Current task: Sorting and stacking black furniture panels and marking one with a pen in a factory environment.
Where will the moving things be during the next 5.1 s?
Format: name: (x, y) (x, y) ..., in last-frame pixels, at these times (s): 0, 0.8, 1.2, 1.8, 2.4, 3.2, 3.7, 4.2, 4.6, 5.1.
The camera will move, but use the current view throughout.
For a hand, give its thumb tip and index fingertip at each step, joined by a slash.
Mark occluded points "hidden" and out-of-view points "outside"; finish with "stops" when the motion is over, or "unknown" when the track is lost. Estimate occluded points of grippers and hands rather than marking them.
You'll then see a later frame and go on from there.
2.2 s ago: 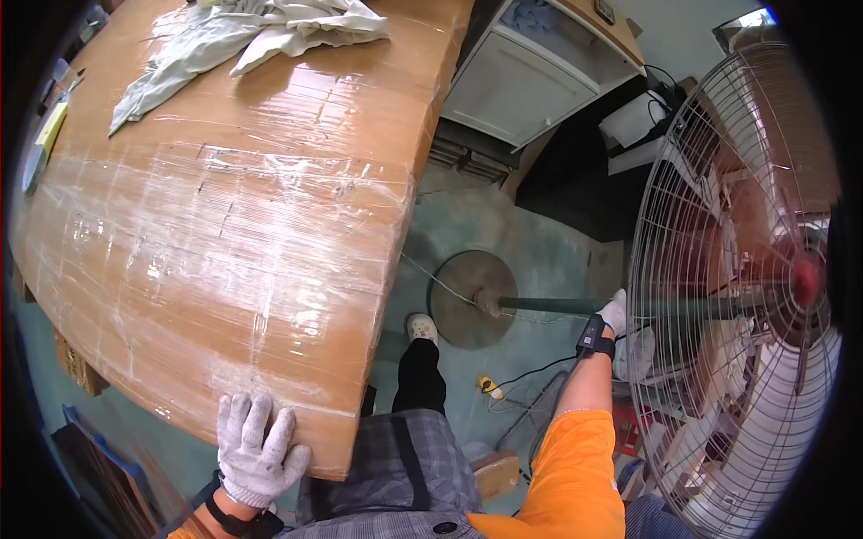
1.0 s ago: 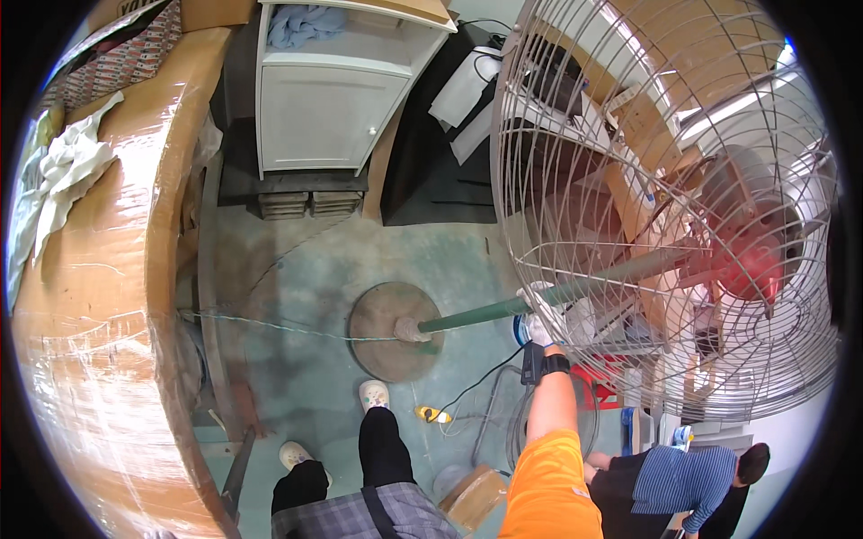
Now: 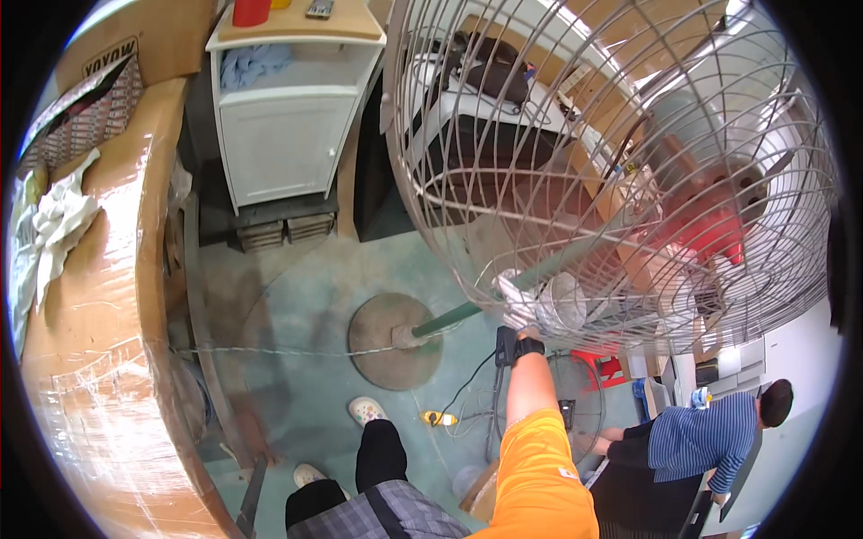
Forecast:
green pedestal fan with wire cage: (634, 216) (643, 201) (633, 197) (627, 226) stops
left hand: outside outside outside outside outside outside outside outside (586, 533)/(580, 524) (608, 515)/(601, 509)
right hand: (499, 283)/(501, 279) (495, 279)/(499, 271) (497, 282)/(506, 277) (393, 354)/(402, 360) outside outside outside outside unknown

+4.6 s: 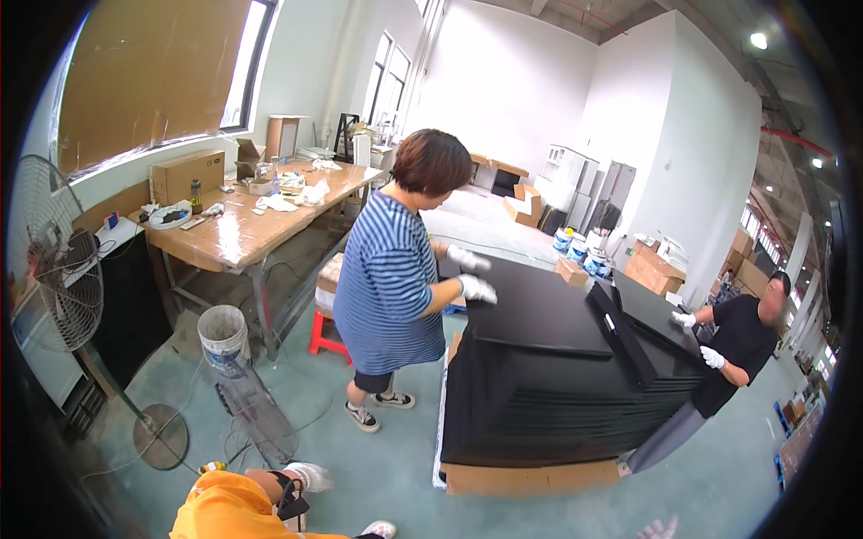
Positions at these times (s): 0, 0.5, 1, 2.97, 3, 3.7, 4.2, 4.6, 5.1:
left hand: (333, 487)/(329, 481) (370, 452)/(364, 450) (379, 457)/(381, 456) (425, 471)/(413, 472) (426, 470)/(414, 471) (393, 473)/(380, 476) stops
right hand: (661, 528)/(673, 516) (676, 491)/(708, 476) (675, 455)/(706, 440) (714, 428)/(734, 419) (717, 431)/(736, 424) (688, 398)/(704, 391) (692, 416)/(706, 409) (690, 435)/(704, 428) (674, 452)/(689, 444)

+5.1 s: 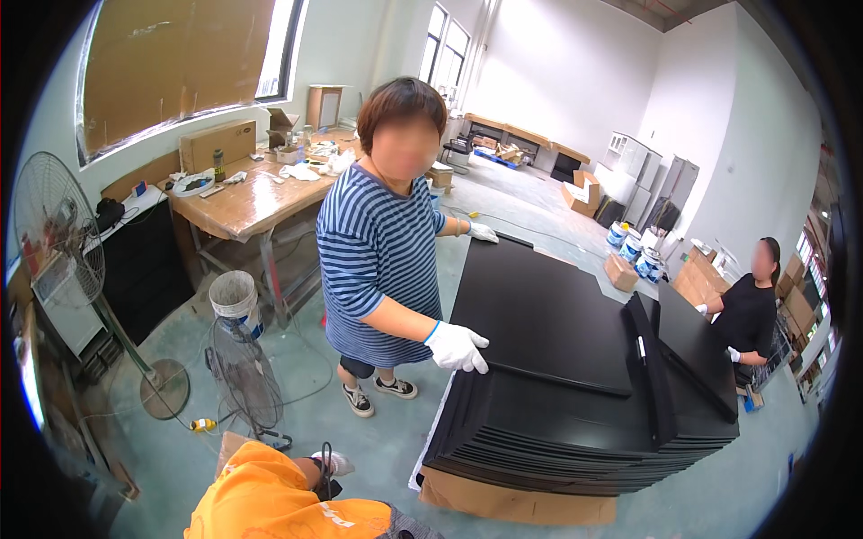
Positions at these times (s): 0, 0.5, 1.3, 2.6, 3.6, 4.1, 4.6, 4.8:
left hand: (354, 469)/(345, 467) (374, 481)/(363, 478) (469, 518)/(464, 514) (694, 533)/(698, 530) unknown

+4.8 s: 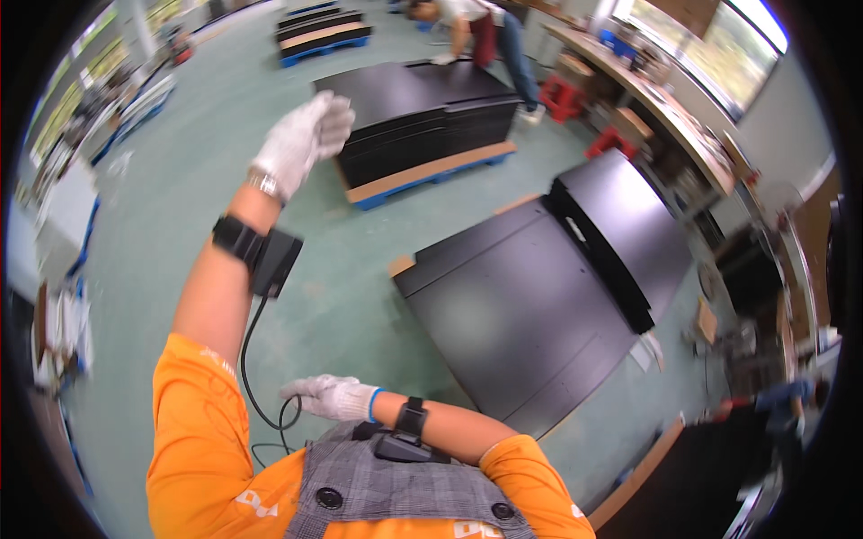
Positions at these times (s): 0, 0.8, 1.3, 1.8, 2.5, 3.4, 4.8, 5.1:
black furniture panel with drilled holes: (519, 321) (522, 318) (527, 314) (516, 329) (519, 314) (531, 316) (526, 280) (526, 280)
white marker pen: (576, 229) (576, 229) (576, 229) (576, 229) (576, 229) (576, 229) (576, 227) (533, 227)
black marker cap: hidden (586, 245) (586, 245) (586, 245) (586, 245) (586, 245) hidden (507, 232)
left hand: (326, 99)/(347, 107) (420, 279)/(411, 266) (440, 288)/(444, 261) (409, 314)/(412, 286) (376, 310)/(379, 278) (427, 286)/(421, 270) (467, 282)/(479, 268) (491, 241)/(497, 214)
right hand: (303, 408)/(288, 397) (526, 436)/(532, 441) (520, 441)/(534, 450) (524, 449)/(535, 456) (537, 404)/(555, 400) (540, 410)/(550, 409) (577, 238)/(581, 239) (533, 231)/(527, 233)

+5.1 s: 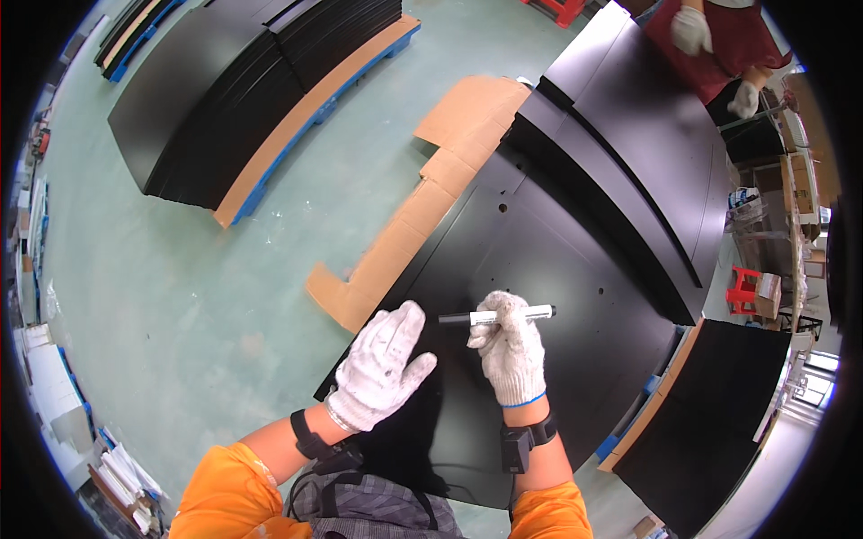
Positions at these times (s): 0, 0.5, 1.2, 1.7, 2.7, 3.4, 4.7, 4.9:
white marker pen: (510, 315) (480, 392) (491, 426) (556, 261) (546, 228) (565, 232) outside outside
black marker cap: (453, 319) hidden hidden (413, 370) (406, 394) hidden (539, 526) (554, 530)
left hand: (427, 359)/(420, 309) (440, 371)/(444, 344) (435, 453)/(431, 457) (418, 358)/(436, 355) (412, 382)/(433, 374) (414, 379)/(434, 374) outside/(536, 528) outside/(553, 530)
right hand: (510, 303)/(496, 298) (454, 363)/(447, 378) (440, 421)/(440, 431) (532, 233)/(533, 232) (521, 205)/(524, 206) (548, 206)/(539, 214) outside outside

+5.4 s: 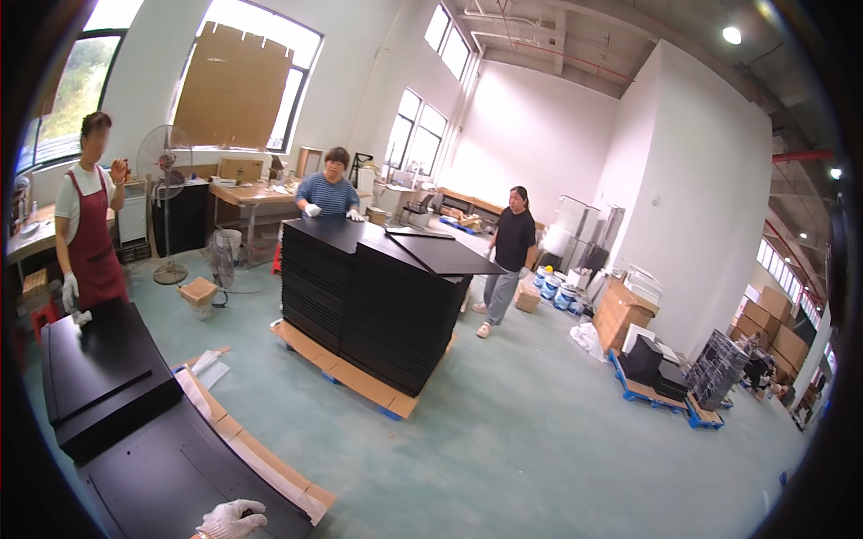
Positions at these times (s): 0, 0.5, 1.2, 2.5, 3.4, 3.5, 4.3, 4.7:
white marker pen: (403, 535) (418, 537) (350, 511) (358, 523) (361, 524) (362, 521) (362, 513) (358, 513)
black marker cap: hidden hidden (196, 529) (212, 535) outside outside outside hidden
left hand: (267, 522)/(264, 516) (262, 504)/(260, 493) (210, 531)/(195, 519) outside/(217, 527) outside/(221, 530) stops
right hand: outside (404, 535)/(399, 532) (335, 507)/(335, 512) (343, 522)/(342, 526) (339, 525)/(338, 522) (341, 522)/(340, 517) (345, 513)/(346, 511) (349, 522)/(344, 504)

